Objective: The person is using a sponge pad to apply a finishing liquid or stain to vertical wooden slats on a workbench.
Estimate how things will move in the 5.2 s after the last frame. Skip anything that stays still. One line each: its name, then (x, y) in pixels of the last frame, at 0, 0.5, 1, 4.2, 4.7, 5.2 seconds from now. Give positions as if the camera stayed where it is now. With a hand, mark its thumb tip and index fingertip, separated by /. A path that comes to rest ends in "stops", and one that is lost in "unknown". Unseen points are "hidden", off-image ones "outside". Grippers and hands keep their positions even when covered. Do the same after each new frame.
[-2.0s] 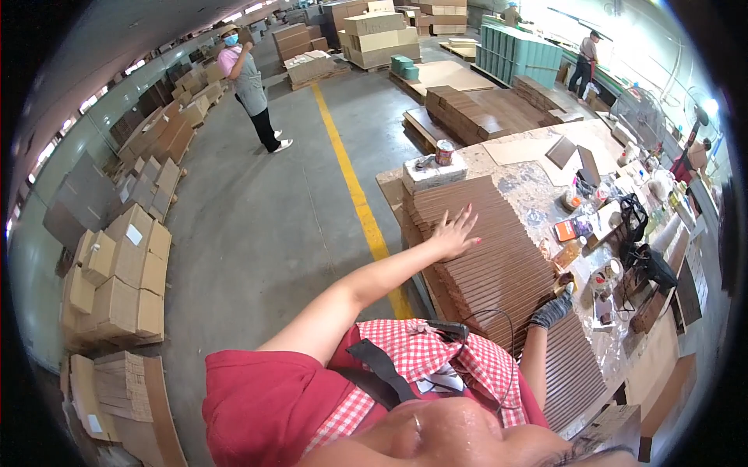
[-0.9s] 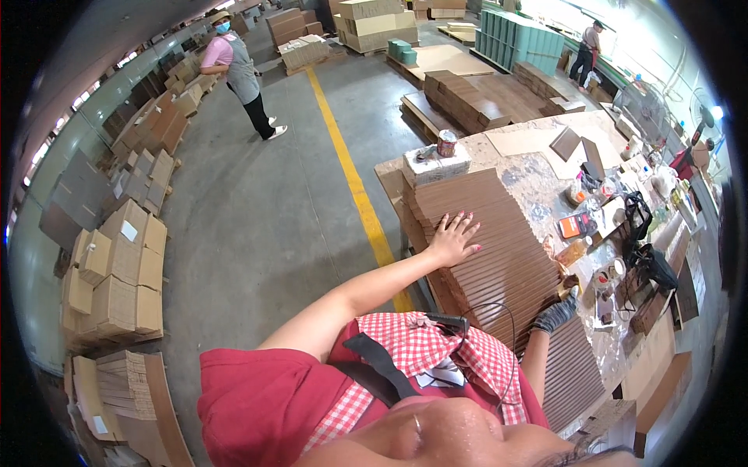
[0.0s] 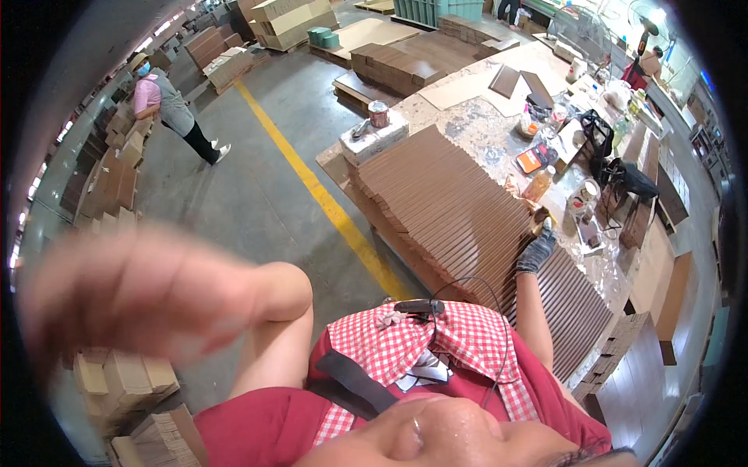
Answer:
left hand: (141, 354)/(133, 359) (117, 463)/outside (425, 202)/(416, 176) (426, 194)/(418, 174) (424, 194)/(418, 175) unknown

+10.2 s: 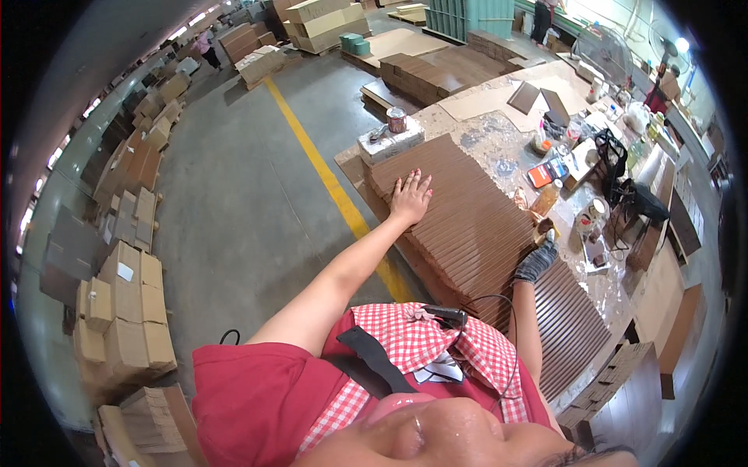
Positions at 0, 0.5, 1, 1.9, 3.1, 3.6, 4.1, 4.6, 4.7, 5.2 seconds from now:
yellow sponge pad: (546, 229) (543, 229) (579, 236) (546, 280) (533, 335) (574, 299) (557, 312) (496, 365) (503, 369) (533, 355)
right hand: (552, 235)/(547, 234) (550, 231)/(543, 233) (574, 240)/(576, 233) (543, 284)/(550, 279) (529, 340)/(539, 333) (570, 302)/(578, 296) (552, 318)/(562, 312) (495, 374)/(505, 363) (499, 378)/(511, 367) (529, 363)/(542, 353)

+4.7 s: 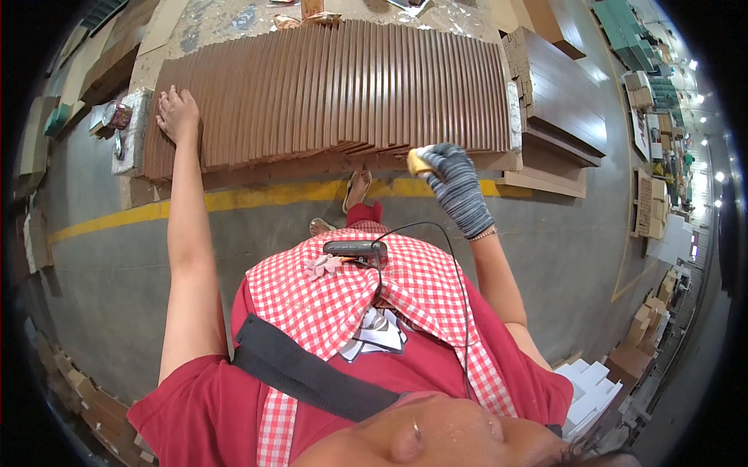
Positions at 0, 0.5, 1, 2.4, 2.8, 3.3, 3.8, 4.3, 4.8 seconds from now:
yellow sponge pad: (418, 162) (429, 120) (430, 40) (430, 135) (444, 48) (430, 86) (432, 171) (448, 139) (450, 44)
left hand: (182, 90)/(169, 86) (183, 98)/(170, 93) (177, 118)/(165, 111) (180, 96)/(167, 92) (175, 114)/(163, 108) (168, 121)/(156, 114) (175, 96)/(162, 92) (170, 113)/(158, 107) (164, 135)/(153, 127)
right hand: (424, 173)/(422, 153) (434, 131)/(436, 110) (431, 46)/(433, 35) (434, 145)/(435, 125) (444, 59)/(449, 46) (433, 99)/(436, 85) (438, 183)/(440, 162) (449, 149)/(452, 130) (449, 52)/(452, 37)

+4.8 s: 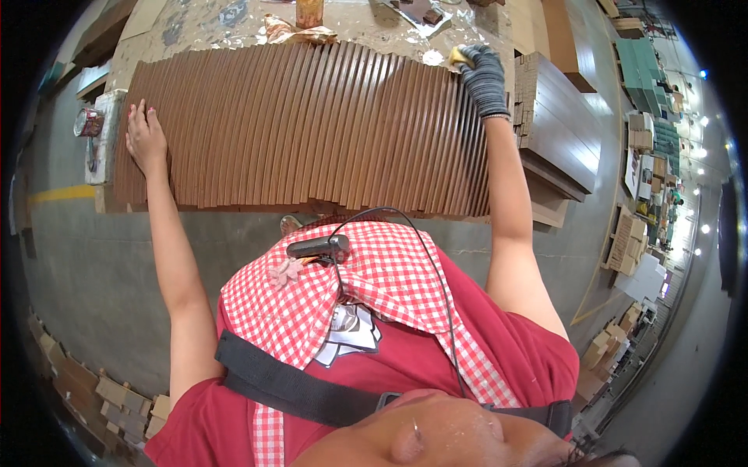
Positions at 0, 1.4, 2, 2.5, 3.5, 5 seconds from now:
yellow sponge pad: (458, 57) (427, 164) (413, 58) (369, 40) (436, 106) (432, 63)
left hand: (151, 109)/(141, 98) (162, 76)/(151, 69) (150, 115)/(141, 105) (152, 105)/(142, 97) unknown
right hand: (456, 65)/(462, 51) (428, 178)/(436, 155) (412, 67)/(418, 50) (373, 48)/(378, 36) (441, 111)/(442, 96) (431, 73)/(435, 60)

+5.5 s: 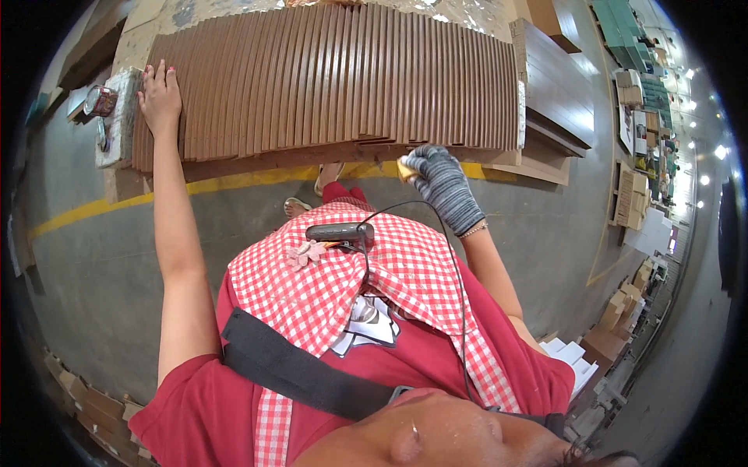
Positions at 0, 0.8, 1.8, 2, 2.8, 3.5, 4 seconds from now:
yellow sponge pad: (407, 169) (412, 6) (400, 78) (408, 114) (434, 146) (419, 15) (426, 23)
left hand: (172, 70)/(159, 61) (168, 79)/(158, 67) (165, 95)/(156, 81) (180, 76)/(170, 64) (220, 43)/(204, 33) (201, 73)/(189, 60) (202, 75)/(192, 62)
right hand: (413, 175)/(410, 155) (416, 14)/outside (403, 89)/(404, 73) (411, 125)/(410, 107) (437, 155)/(441, 135) (425, 22)/(423, 12) (428, 29)/(425, 17)

